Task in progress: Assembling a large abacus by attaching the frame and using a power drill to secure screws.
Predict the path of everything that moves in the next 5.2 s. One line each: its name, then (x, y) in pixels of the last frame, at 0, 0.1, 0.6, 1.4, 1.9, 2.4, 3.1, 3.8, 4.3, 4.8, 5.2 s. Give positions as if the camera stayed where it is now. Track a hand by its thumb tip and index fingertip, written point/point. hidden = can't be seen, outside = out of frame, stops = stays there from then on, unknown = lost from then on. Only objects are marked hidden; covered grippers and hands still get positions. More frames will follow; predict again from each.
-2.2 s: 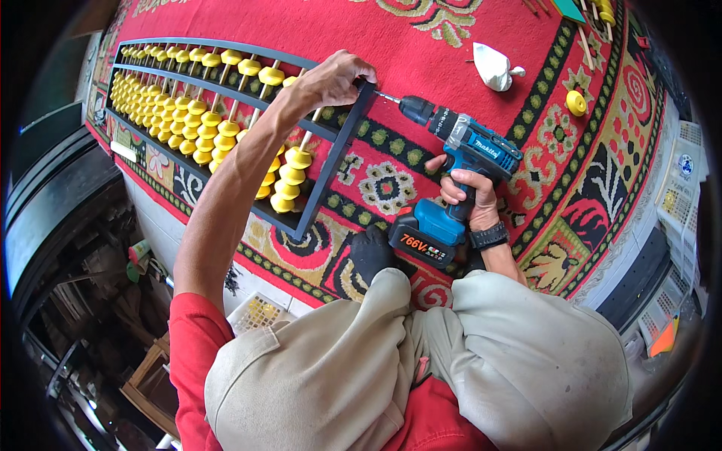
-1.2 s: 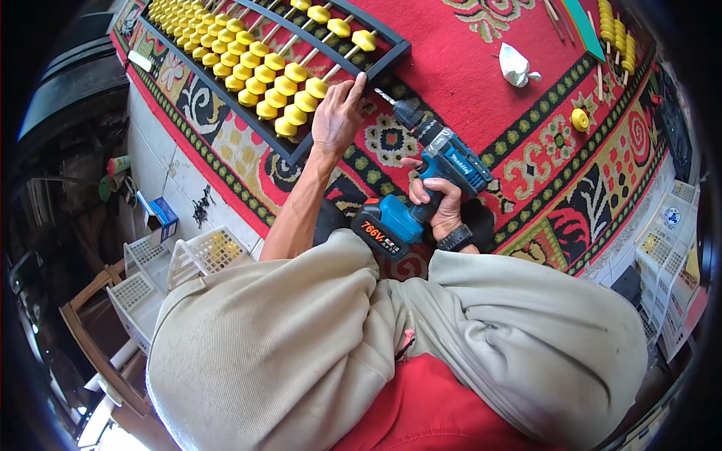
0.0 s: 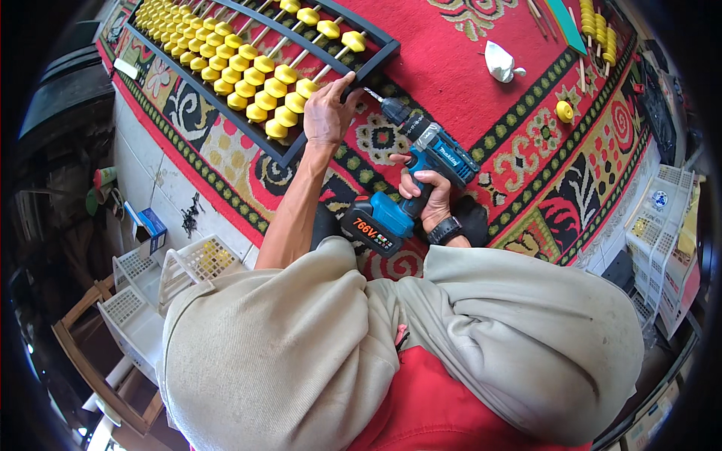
large black abacus with yellow beads: (248, 56) (249, 55) (245, 56) (253, 55) (241, 50) (263, 73) (273, 74) (275, 84) (279, 84) stops
blue cordless power drill: (432, 167) (431, 167) (428, 168) (426, 160) (442, 168) (425, 210) (392, 212) (386, 205) (384, 209) (379, 207) (379, 202)
left hand: (361, 91)/(352, 75) (362, 90)/(353, 75) (365, 91)/(354, 74) (291, 171)/(283, 155) (299, 165)/(293, 152) (303, 163)/(279, 145) (305, 161)/(291, 150) (303, 159)/(289, 145) unknown
right hand: (419, 173)/(391, 160) (420, 173)/(392, 159) (421, 172)/(395, 157) (423, 158)/(407, 140) (435, 170)/(426, 142) (414, 227)/(394, 200) (382, 226)/(362, 212) (395, 195)/(353, 202) (391, 199)/(355, 206) (388, 199)/(351, 206) (389, 194)/(352, 194)

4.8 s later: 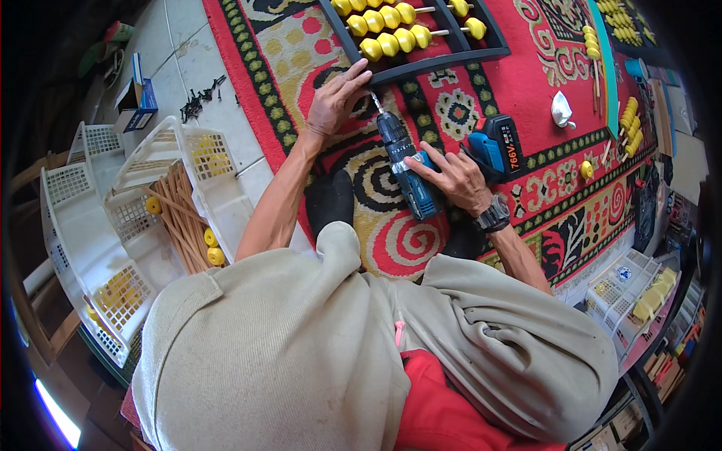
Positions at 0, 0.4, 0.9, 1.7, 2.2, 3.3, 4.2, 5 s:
large black abacus with yellow beads: (402, 19) (403, 18) (405, 25) (405, 28) (405, 29) (366, 37) (371, 34) (379, 31)
right hand: (436, 169)/(405, 158) (437, 166)/(408, 149) (435, 173)/(407, 161) (429, 169)/(403, 150) (429, 172)/(402, 151) (416, 172)/(395, 156) (416, 173)/(395, 156) (423, 167)/(398, 148)

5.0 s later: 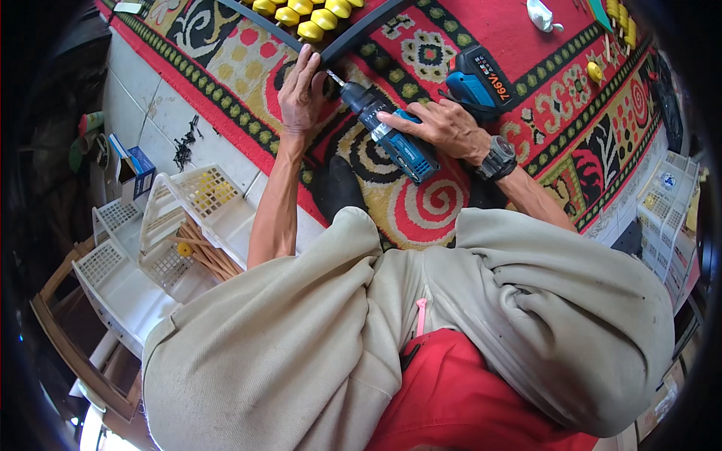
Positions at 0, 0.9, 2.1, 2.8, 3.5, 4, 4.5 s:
large black abacus with yellow beads: (310, 11) outside outside outside outside outside outside
blue cordless power drill: (411, 126) (439, 127) (471, 88) (472, 87) (469, 87) (469, 86) (483, 98)
left hand: (323, 70)/(318, 52) (335, 68)/(289, 52) (400, 11)/outside (397, 8)/outside (399, 12)/(385, 1) (398, 12)/(386, 1) (403, 3)/(382, 0)
right hand: (417, 122)/(379, 113) (444, 129)/(433, 86) (464, 86)/(442, 75) (464, 84)/(437, 73) (462, 83)/(443, 65) (455, 84)/(441, 78) (478, 93)/(453, 76)

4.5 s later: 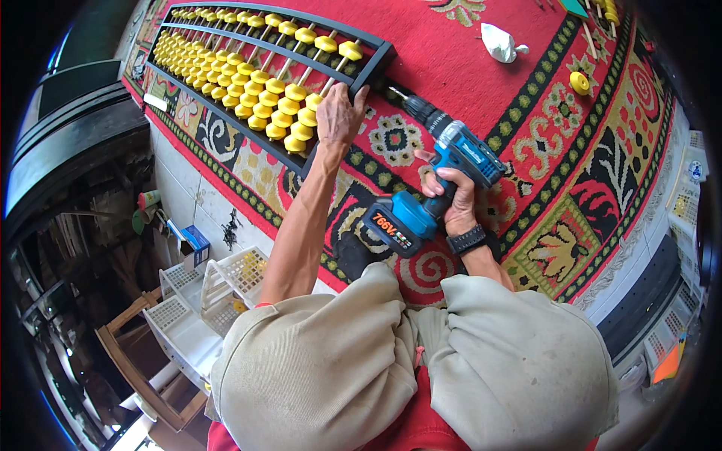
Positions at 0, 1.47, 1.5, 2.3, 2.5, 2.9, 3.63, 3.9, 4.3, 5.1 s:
large black abacus with yellow beads: (248, 74) (260, 57) stops
blue cordless power drill: (453, 169) (472, 125) (472, 125) (472, 124) (477, 121) (477, 120) (472, 126) stops
left hand: (368, 88)/(350, 90) (393, 57)/(354, 34) (394, 57)/(354, 34) (394, 57)/(356, 34) (394, 58)/(356, 34) (393, 58)/(355, 34) (393, 57)/(362, 33) (390, 57)/(357, 31) stops
right hand: (445, 168)/(425, 153) (462, 124)/(434, 117) (461, 125)/(434, 117) (461, 125)/(436, 116) (464, 122)/(443, 116) (462, 121)/(446, 114) (459, 127)/(436, 118) stops

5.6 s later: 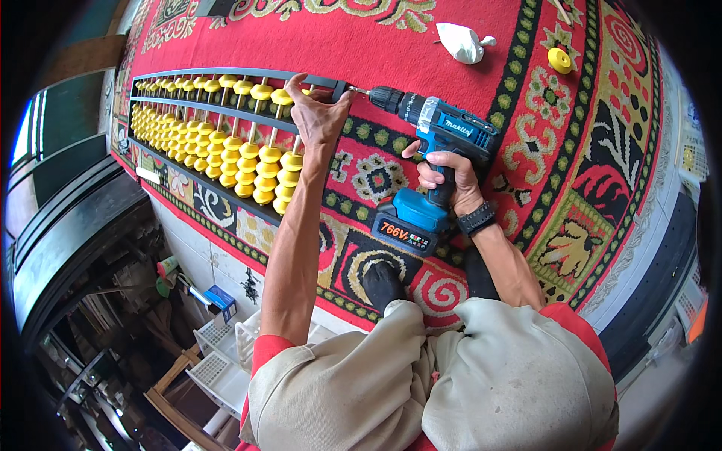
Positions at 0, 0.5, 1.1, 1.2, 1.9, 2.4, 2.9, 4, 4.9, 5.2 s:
large black abacus with yellow beads: (219, 134) (220, 135) (221, 133) (221, 131) (221, 135) (221, 135) (217, 135) (205, 127) (224, 136) (224, 136)
blue cordless power drill: (448, 149) (448, 151) (450, 147) (451, 146) (448, 143) (445, 145) (446, 142) (601, 190) (576, 167) (575, 171)
left hand: (350, 95)/(304, 77) (350, 96)/(303, 79) (349, 96)/(305, 78) (348, 97)/(306, 80) (357, 99)/(358, 88) (358, 104)/(356, 96) (346, 104)/(338, 87) (361, 80)/(344, 58) (434, 44)/(431, 42) (429, 40)/(422, 38)
right hand: (433, 157)/(411, 152) (433, 159)/(411, 153) (434, 153)/(417, 146) (435, 152)/(416, 144) (437, 143)/(416, 134) (430, 151)/(414, 152) (432, 148)/(417, 149) (597, 184)/(598, 149) (576, 195)/(594, 145) (577, 197)/(593, 150)

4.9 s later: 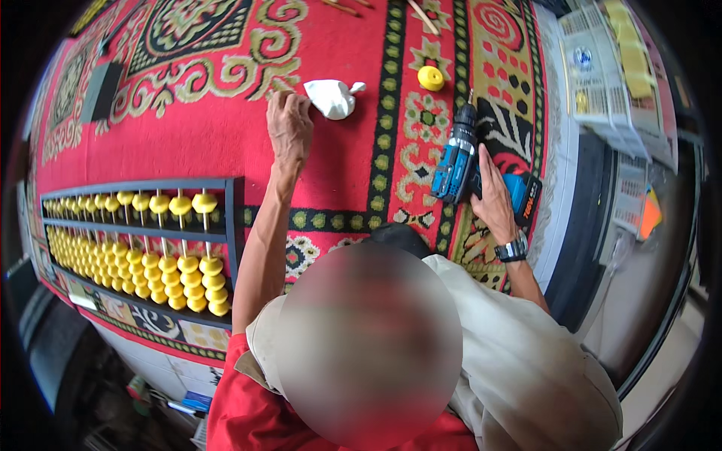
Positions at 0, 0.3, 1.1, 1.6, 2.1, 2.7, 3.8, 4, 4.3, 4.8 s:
large black abacus with yellow beads: (138, 242) (138, 242) (138, 242) (131, 241) (122, 241) (123, 292) (132, 311) (133, 308) (130, 283) (155, 267)
left hand: (309, 100)/(306, 99) (304, 99)/(297, 98) (281, 223)/(270, 226) (225, 305)/(216, 299) (220, 298)/(221, 294) (123, 287)/(93, 317) (114, 376)/(101, 371) (110, 367)/(98, 366) (100, 359)/(92, 361) (239, 351)/(200, 342)
right hand: (479, 192)/(484, 145) (480, 194)/(484, 149) (449, 145)/(448, 106) (223, 172)/(213, 163) (213, 186)/(193, 180) (201, 350)/(189, 339) (179, 289)/(188, 287) (171, 267)/(180, 274) (168, 234)/(177, 242) (234, 170)/(230, 159)

